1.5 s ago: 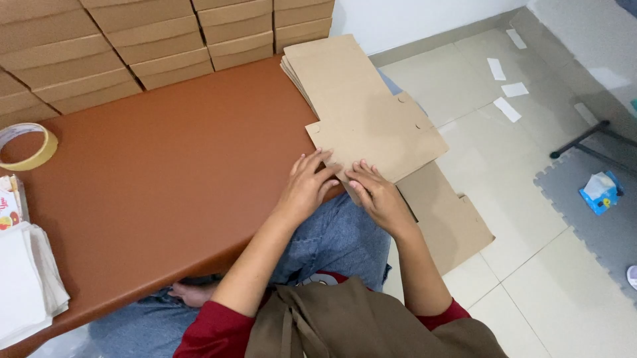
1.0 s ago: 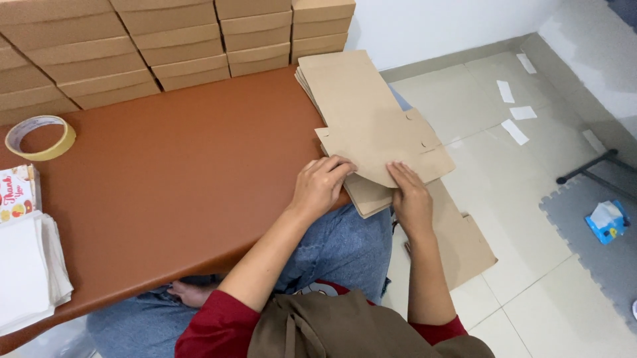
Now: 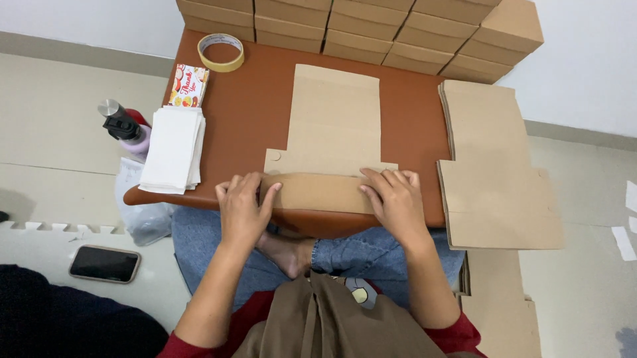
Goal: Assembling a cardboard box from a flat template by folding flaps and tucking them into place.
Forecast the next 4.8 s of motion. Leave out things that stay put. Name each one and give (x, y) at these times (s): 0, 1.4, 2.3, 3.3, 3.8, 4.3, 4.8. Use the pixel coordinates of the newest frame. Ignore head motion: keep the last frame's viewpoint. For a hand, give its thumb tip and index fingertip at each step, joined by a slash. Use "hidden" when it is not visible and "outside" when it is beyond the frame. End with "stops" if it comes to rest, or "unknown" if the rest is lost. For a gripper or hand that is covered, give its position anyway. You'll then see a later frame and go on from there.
brown cardboard box template: (332, 149) (339, 168) (338, 150) (329, 157) (326, 158) (330, 162) (332, 160)
left hand: (278, 187)/(265, 190) (271, 202)/(281, 201) (280, 164)/(284, 156) (326, 163)/(312, 126) (328, 163)/(322, 132) (329, 164)/(323, 134) (361, 195)/(356, 178)
right hand: (362, 187)/(361, 174) (405, 221)/(392, 213) (324, 199)/(311, 182) (346, 204)/(348, 177) (350, 199)/(362, 170) (349, 125)/(356, 106) (388, 179)/(389, 169)

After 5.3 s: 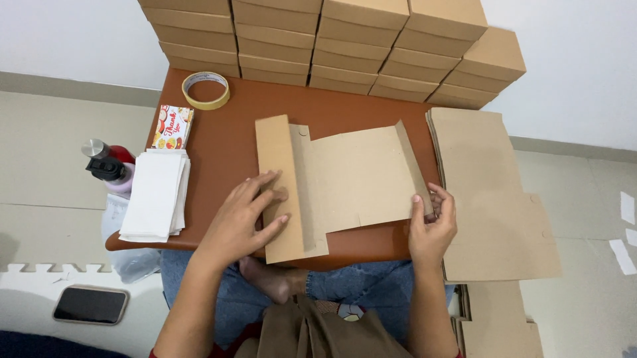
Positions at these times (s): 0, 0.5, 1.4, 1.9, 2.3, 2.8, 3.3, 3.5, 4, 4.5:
brown cardboard box template: (333, 184) (304, 188) (304, 191) (299, 187) (320, 142) (319, 139) (318, 159) stops
left hand: (284, 223)/(284, 201) (290, 230)/(282, 167) (293, 234)/(296, 201) (297, 233)/(289, 188) (332, 237)/(342, 203) (289, 189)/(293, 162) (319, 252)/(317, 234) (330, 250)/(332, 236) (331, 256)/(330, 226) (277, 246)/(250, 219)
right hand: (419, 199)/(431, 187) (316, 213)/(308, 190) (317, 171)/(329, 146) (360, 197)/(356, 188) (370, 110)/(391, 95) (368, 192)/(361, 178) (376, 244)/(390, 222) (371, 247)/(384, 225) (342, 241)/(344, 213) (338, 231)/(341, 203)

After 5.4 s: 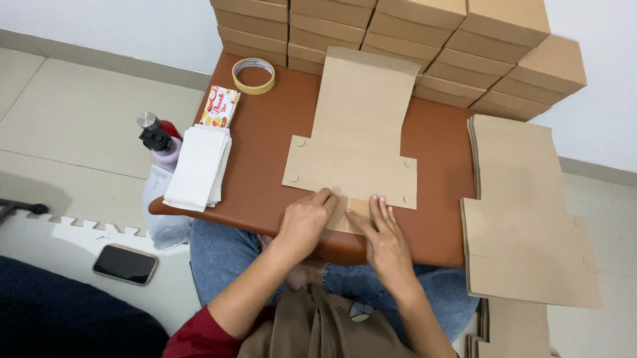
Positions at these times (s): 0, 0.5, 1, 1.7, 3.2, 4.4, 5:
brown cardboard box template: (355, 147) (357, 143) (353, 143) (352, 146) (326, 155) (347, 155) (347, 157)
left hand: (329, 209)/(336, 200) (339, 210)/(297, 163) (341, 212)/(363, 187) (342, 205)/(296, 160) (344, 208)/(335, 168) (322, 206)/(327, 170) (328, 190)/(326, 182)
right hand: (368, 227)/(347, 213) (364, 225)/(409, 188) (360, 224)/(365, 189) (361, 236)/(376, 164) (419, 187)/(436, 166) (453, 208)/(464, 204) (351, 191)/(353, 188)

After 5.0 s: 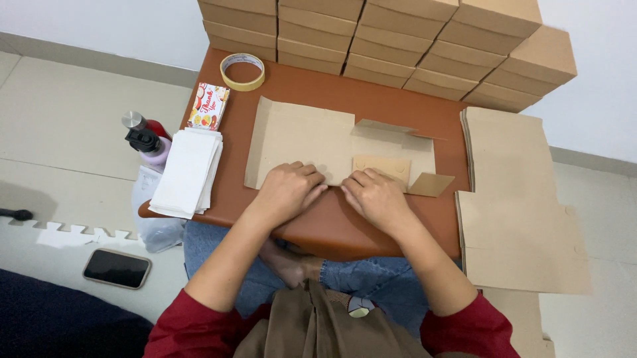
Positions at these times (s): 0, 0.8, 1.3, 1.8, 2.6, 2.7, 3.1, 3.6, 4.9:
left hand: (323, 188)/(320, 180) (273, 169)/(278, 162) (264, 173)/(266, 159) (259, 165)/(264, 152) (258, 140)/(287, 97) (257, 142)/(285, 100) (255, 150)/(282, 110) (258, 157)/(272, 120) (393, 183)/(399, 178)
right hand: (346, 189)/(348, 186) (308, 195)/(314, 181) (310, 178)/(304, 176) (280, 180)/(274, 179) (325, 154)/(330, 130) (325, 156)/(331, 134) (324, 147)/(313, 105) (306, 145)/(306, 120) (440, 203)/(440, 200)

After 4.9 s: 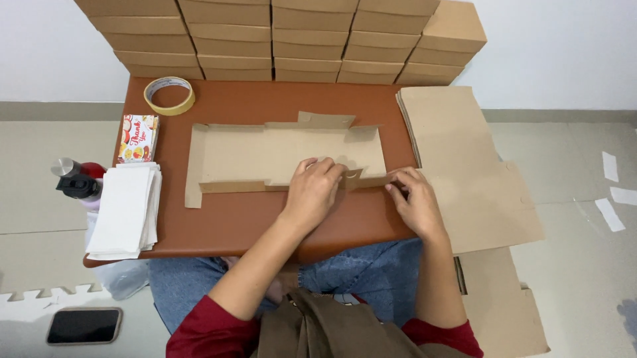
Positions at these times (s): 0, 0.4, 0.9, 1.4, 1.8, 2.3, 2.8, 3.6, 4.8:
brown cardboard box template: (289, 156) (286, 156) (282, 154) (272, 158) (272, 168) (276, 170) (280, 167) (292, 163) (298, 158)
left hand: (337, 177)/(343, 171) (336, 177)/(338, 177) (339, 196)/(339, 198) (341, 207)/(336, 217) (343, 215)/(336, 225) (347, 219)/(338, 229) (348, 223)/(338, 232) (338, 217)/(339, 218) (272, 226)/(270, 222)
right hand: (387, 186)/(387, 183) (374, 196)/(375, 194) (365, 191)/(367, 191) (348, 194)/(351, 195) (350, 201)/(353, 200) (352, 207)/(356, 206) (352, 205)/(352, 209) (352, 213)/(350, 214) (304, 205)/(302, 199)

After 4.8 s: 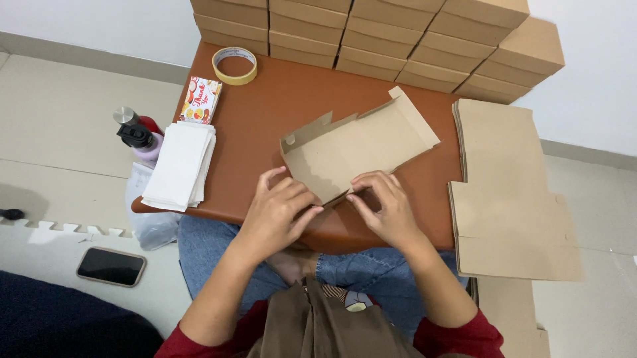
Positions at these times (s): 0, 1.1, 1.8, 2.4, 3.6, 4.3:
left hand: (318, 210)/(316, 206) (315, 200)/(314, 198) (319, 211)/(315, 198) (318, 211)/(314, 195) (339, 186)/(337, 184) (338, 191)/(334, 197)
right hand: (350, 197)/(352, 190) (325, 201)/(324, 211) (327, 197)/(331, 204) (324, 192)/(314, 188) (379, 190)/(376, 186) (366, 185)/(369, 183)

